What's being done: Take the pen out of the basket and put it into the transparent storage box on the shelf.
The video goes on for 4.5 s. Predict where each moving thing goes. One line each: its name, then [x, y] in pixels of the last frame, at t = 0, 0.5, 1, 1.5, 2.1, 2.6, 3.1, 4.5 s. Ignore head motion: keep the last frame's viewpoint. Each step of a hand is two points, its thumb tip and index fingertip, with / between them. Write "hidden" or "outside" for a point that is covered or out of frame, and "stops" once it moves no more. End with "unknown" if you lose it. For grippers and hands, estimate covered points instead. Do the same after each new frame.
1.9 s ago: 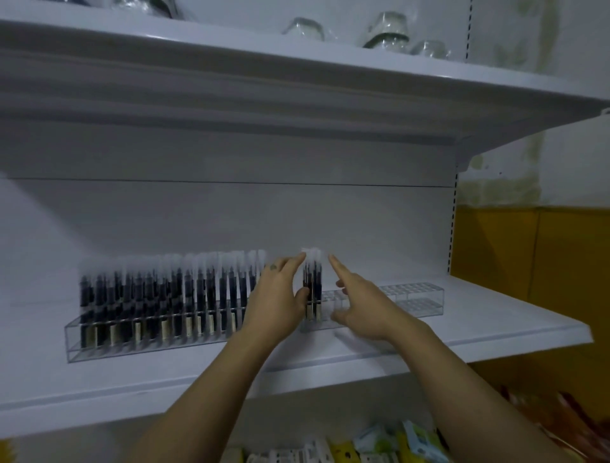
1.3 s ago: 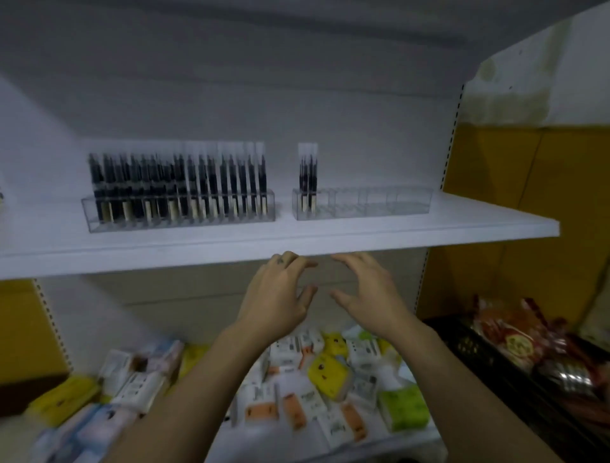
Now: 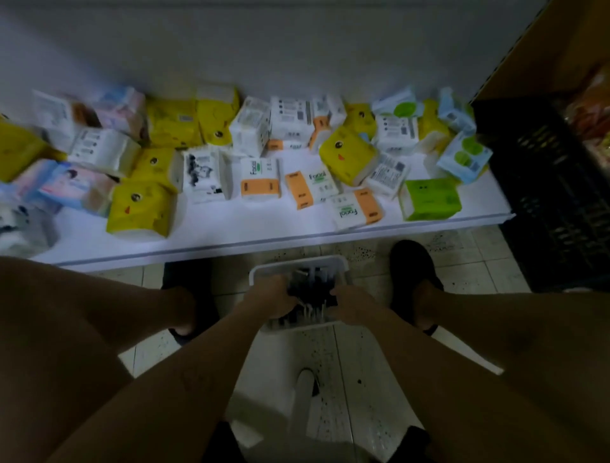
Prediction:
black pen with clear cap: hidden hidden hidden hidden [287, 289] [289, 254] [312, 210] hidden
black pen with clear cap: hidden hidden hidden hidden hidden [333, 256] [369, 173] hidden
left hand: [295, 298]/[289, 290] [292, 317]/[286, 315] [293, 316]/[289, 310] [292, 308]/[287, 314] [288, 292]/[290, 300] [294, 241]/[295, 256] [333, 139]/[330, 150] unknown
right hand: [326, 310]/[331, 291] [322, 314]/[326, 309] [310, 314]/[308, 308] [311, 316]/[309, 309] [325, 303]/[322, 309] [333, 268]/[325, 282] [367, 176]/[359, 191] unknown

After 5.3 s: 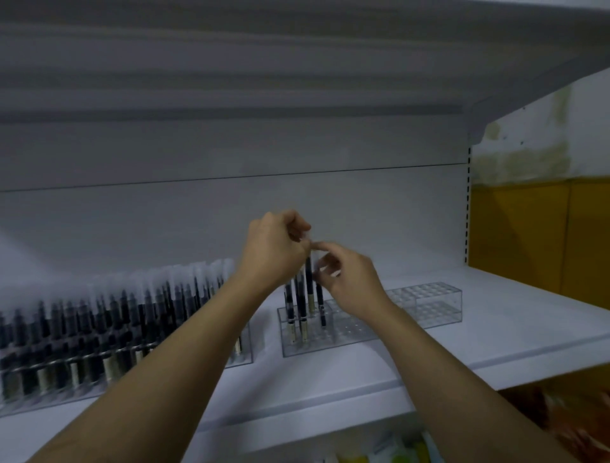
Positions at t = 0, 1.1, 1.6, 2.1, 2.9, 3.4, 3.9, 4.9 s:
black pen with clear cap: [309, 274] [307, 274] [308, 288] [309, 293] stops
left hand: [308, 235]/[308, 228] [303, 230]/[303, 225] [308, 245]/[308, 236] [312, 259]/[309, 242] outside/[305, 432] outside outside outside
right hand: [315, 269]/[309, 240] [330, 282]/[314, 238] [331, 284]/[315, 239] [327, 297]/[324, 236] outside/[340, 422] outside outside outside

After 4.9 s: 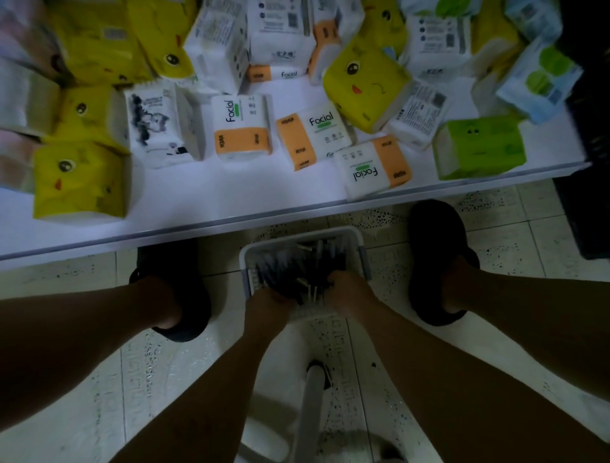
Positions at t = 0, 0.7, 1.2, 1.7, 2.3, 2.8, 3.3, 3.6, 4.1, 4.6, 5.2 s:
black pen with clear cap: hidden [281, 266] [285, 249] outside hidden hidden hidden hidden hidden hidden hidden
black pen with clear cap: hidden hidden [344, 251] [561, 2] hidden hidden hidden hidden hidden hidden hidden
left hand: [289, 300]/[287, 311] [283, 272]/[290, 281] [294, 242]/[293, 251] unknown
right hand: [327, 291]/[328, 291] [335, 283]/[336, 292] [346, 269]/[336, 285] unknown

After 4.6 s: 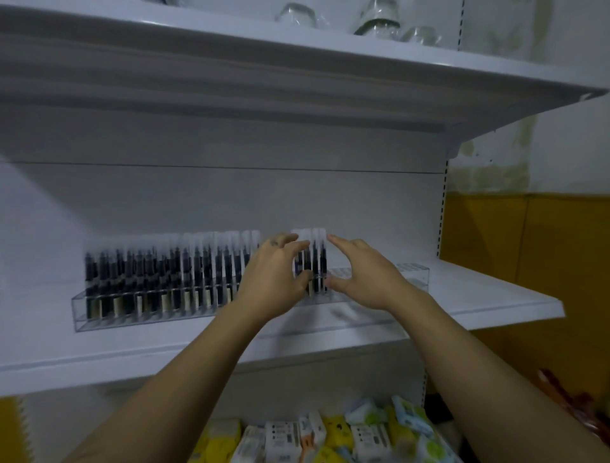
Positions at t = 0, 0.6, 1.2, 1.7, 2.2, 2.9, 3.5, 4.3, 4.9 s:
black pen with clear cap: hidden hidden hidden hidden hidden outside outside outside [324, 387]
black pen with clear cap: hidden hidden hidden hidden hidden hidden outside outside [352, 387]
left hand: [311, 266]/[307, 234] [318, 454]/[312, 411] outside outside outside outside outside outside [331, 360]/[330, 350]
right hand: [323, 276]/[328, 227] [324, 458]/[330, 399] outside outside outside outside outside outside [349, 365]/[348, 365]

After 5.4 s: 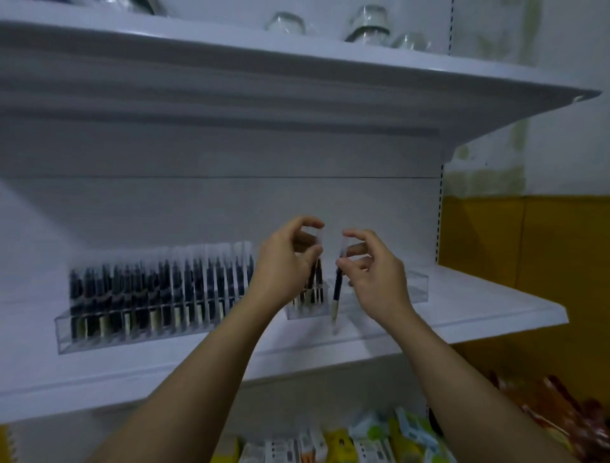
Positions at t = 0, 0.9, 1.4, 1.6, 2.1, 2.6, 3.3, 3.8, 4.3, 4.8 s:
black pen with clear cap: [338, 282] [326, 264] [321, 276] stops
left hand: [321, 244]/[325, 224] [319, 243]/[315, 231] [316, 252]/[313, 238] [316, 255]/[315, 235] [312, 318]/[310, 294] outside/[304, 461] outside outside outside outside
right hand: [339, 258]/[342, 233] [324, 244]/[327, 227] [329, 273]/[315, 235] [330, 275]/[323, 230] [336, 322]/[330, 285] outside/[328, 450] outside outside outside outside

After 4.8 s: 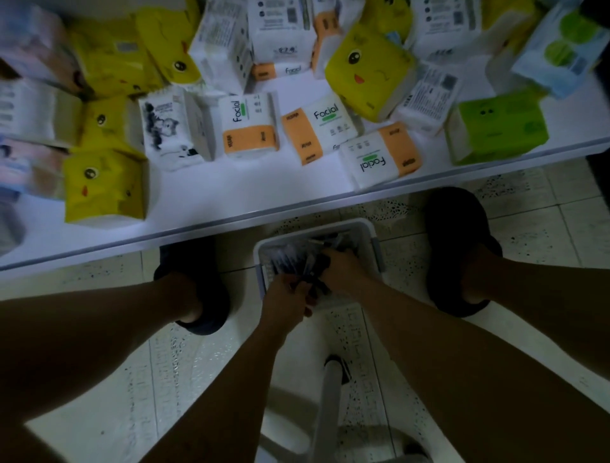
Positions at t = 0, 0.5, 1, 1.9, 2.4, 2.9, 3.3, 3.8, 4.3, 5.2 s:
black pen with clear cap: [300, 279] [290, 266] [300, 248] hidden hidden hidden hidden hidden hidden hidden
black pen with clear cap: hidden hidden [345, 233] [522, 14] hidden hidden hidden hidden hidden hidden
left hand: [303, 281]/[306, 282] [288, 268]/[295, 274] [301, 232]/[311, 242] unknown
right hand: [317, 271]/[316, 265] [328, 261]/[328, 258] [348, 247]/[351, 233] unknown

